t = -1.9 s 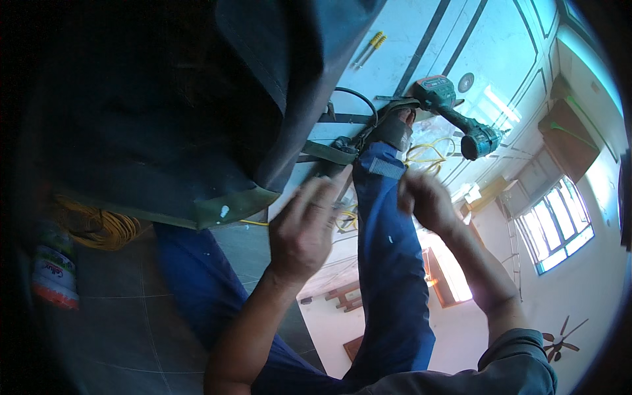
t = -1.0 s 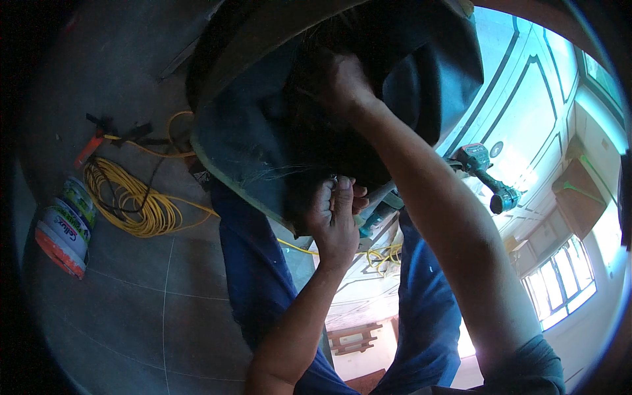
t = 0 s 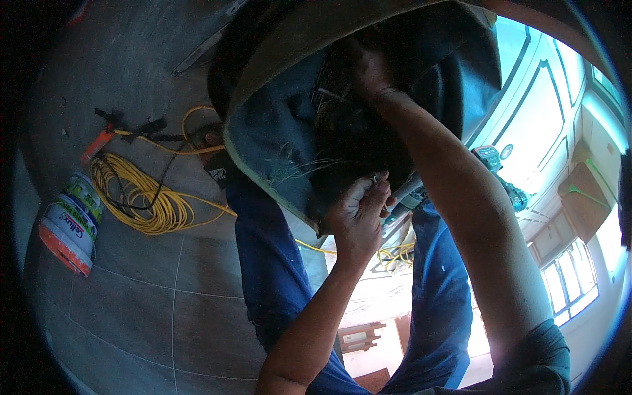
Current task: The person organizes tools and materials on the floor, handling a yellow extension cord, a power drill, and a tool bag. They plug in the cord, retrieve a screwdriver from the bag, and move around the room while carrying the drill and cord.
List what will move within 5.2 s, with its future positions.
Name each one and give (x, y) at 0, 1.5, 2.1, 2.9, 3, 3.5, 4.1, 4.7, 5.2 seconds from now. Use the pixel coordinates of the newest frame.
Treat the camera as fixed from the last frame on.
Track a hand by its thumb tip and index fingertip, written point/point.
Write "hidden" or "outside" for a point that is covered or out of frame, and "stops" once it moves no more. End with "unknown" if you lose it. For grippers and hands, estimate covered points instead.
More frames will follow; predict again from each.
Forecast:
bunch of screws with yellow anchors: (486, 135) (486, 135) (486, 135) (486, 135) (486, 135) (467, 121) hidden hidden outside
single screw with yellow anchor: hidden (405, 198) (425, 238) (436, 227) (442, 159) hidden hidden hidden hidden
left hand: (385, 186)/(387, 180) (387, 187)/(388, 180) (418, 242)/(416, 256) (426, 248)/(427, 231) (425, 236)/(424, 209) (427, 236)/(419, 215) (427, 232)/(421, 212) (428, 230)/(420, 201) (356, 372)/(343, 343)
right hand: (349, 57)/(347, 41) (422, 212)/(416, 196) (442, 238)/(442, 230) (453, 218)/(449, 224) (461, 159)/(454, 165) (455, 119)/(463, 121) (440, 114)/(443, 122) (445, 208)/(432, 219) (501, 335)/(496, 332)

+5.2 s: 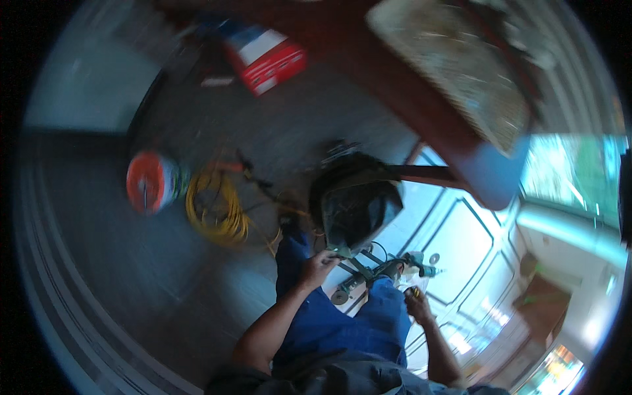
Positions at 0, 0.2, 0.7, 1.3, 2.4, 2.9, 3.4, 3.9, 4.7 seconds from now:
bunch of screws with yellow anchors: (415, 293) (437, 309) (400, 337) (432, 336) (364, 374) (452, 362) (494, 354) (490, 329) (485, 274)
left hand: (338, 261)/(334, 253) (322, 255)/(321, 250) (422, 328)/(417, 318) unknown
right hand: (407, 291)/(406, 295) (426, 302)/(424, 311) (402, 327)/(396, 332) (434, 327)/(428, 330) (365, 365)/(359, 366) (455, 362)/(448, 357) (501, 352)/(500, 351) (495, 334)/(495, 325) (491, 312)/(484, 301)

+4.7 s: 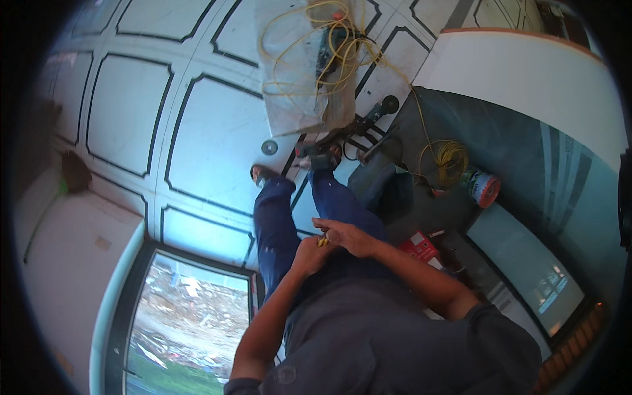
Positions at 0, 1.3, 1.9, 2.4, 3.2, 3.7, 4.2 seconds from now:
teal cordless drill: (314, 157) (313, 158) (314, 162) (294, 164) (212, 109) (202, 116) (200, 116)
claw hammer with dark handle: hidden (383, 156) (310, 89) (302, 113) (269, 91) (254, 100) (254, 100)
bunch of screws with yellow anchors: (322, 241) hidden (299, 172) (269, 172) hidden hidden hidden
left hand: (334, 243)/(327, 252) (300, 159)/(305, 168) (308, 163)/(308, 168) (284, 166)/(281, 171) (199, 102)/(199, 106) (187, 107)/(185, 115) (183, 107)/(182, 115)
right hand: (327, 235)/(317, 223) (372, 160)/(371, 163) (321, 96)/(321, 85) (299, 123)/(306, 122) (271, 102)/(275, 101) (353, 84)/(355, 89) (346, 48)/(358, 55)

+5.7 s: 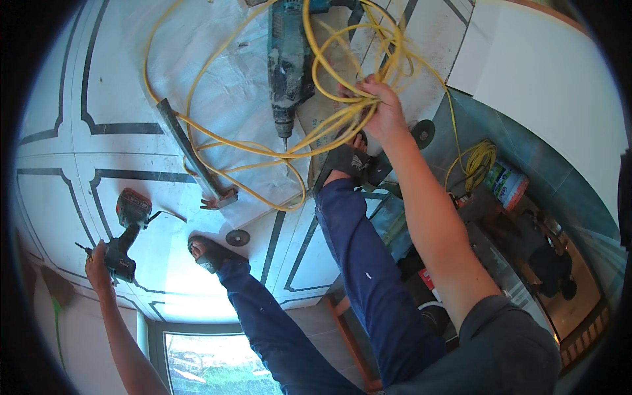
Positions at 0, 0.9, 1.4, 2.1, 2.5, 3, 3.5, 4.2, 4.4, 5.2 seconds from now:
claw hammer with dark handle: (195, 160) (195, 160) (195, 160) (195, 160) (195, 160) (195, 160) (167, 153) (248, 145) (268, 147) (350, 179)
loosely looped yellow power cord: (346, 99) (315, 129) (290, 128) (264, 110) (246, 118) (262, 118) (262, 125) (277, 141) (280, 148) (326, 161)
teal corded hammer drill: (289, 54) (289, 60) (282, 69) (299, 54) (296, 68) (298, 65) (296, 66) (306, 77) (315, 81) (316, 97)
bunch of screws with yellow anchors: hidden hidden hidden hidden (92, 250) (166, 209) (172, 176) (250, 163) hidden hidden
left hand: (98, 243)/(104, 245) (100, 240)/(104, 240) (99, 239)/(103, 238) (101, 236)/(107, 238) (103, 236)/(108, 243) (181, 199)/(173, 199) (187, 170)/(180, 161) (256, 172)/(239, 173) (274, 188)/(260, 185) (202, 266)/(202, 259)
right hand: (372, 80)/(360, 76) (298, 142)/(294, 138) (265, 142)/(265, 137) (239, 116)/(239, 121) (221, 104)/(226, 113) (244, 120)/(248, 124) (240, 123)/(237, 120) (259, 144)/(253, 146) (259, 163)/(259, 160) (321, 176)/(320, 176)

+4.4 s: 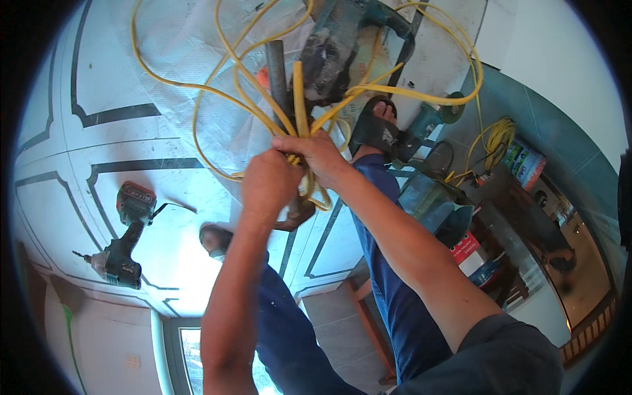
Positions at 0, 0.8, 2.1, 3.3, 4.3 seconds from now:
teal cordless drill: (128, 239) (128, 239) (233, 341) hidden hidden
claw hammer with dark handle: (284, 123) (375, 161) (503, 356) outside outside
loosely looped yellow power cord: (299, 123) (357, 135) (496, 322) outside hidden
teal corded hammer drill: (336, 47) (352, 57) (510, 279) outside hidden
left hand: (296, 168)/(279, 167) (217, 266)/(216, 257) (243, 353)/(226, 345) unknown
right hand: (278, 140)/(278, 137) (355, 151)/(352, 151) (490, 354)/(493, 340) outside unknown

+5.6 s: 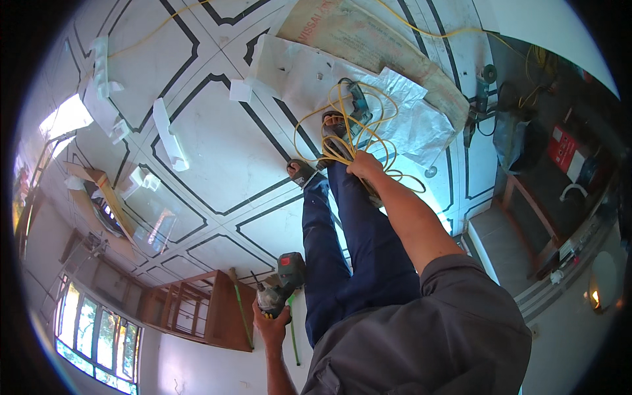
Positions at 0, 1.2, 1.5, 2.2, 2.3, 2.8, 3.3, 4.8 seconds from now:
teal cordless drill: (280, 287) (291, 278) (291, 276) (298, 274) (297, 274) (295, 270) (312, 276) (288, 303)
claw hammer with dark handle: (365, 180) (310, 169) (316, 178) (331, 184) (328, 182) (323, 175) (332, 172) (372, 215)
loosely looped yellow power cord: (351, 143) (319, 148) (319, 153) (316, 159) (315, 157) (323, 157) (332, 152) (348, 185)
teal corded hammer drill: (346, 118) (337, 120) (334, 120) (316, 131) (317, 131) (319, 130) (323, 118) (337, 153)
bunch of screws with yellow anchors: hidden (278, 300) (280, 299) (288, 297) (288, 297) (284, 288) hidden hidden
left hand: (288, 308)/(265, 296) (295, 294)/(277, 286) (295, 291)/(279, 284) (301, 289)/(287, 283) (301, 288)/(286, 282) (297, 282)/(287, 276) (318, 280)/(309, 274) (289, 310)/(278, 305)
right hand: (351, 171)/(358, 162) (328, 176)/(330, 172) (335, 181)/(337, 176) (343, 183)/(343, 180) (342, 181)/(342, 179) (345, 184)/(345, 174) (340, 177)/(342, 169) (358, 205)/(357, 206)

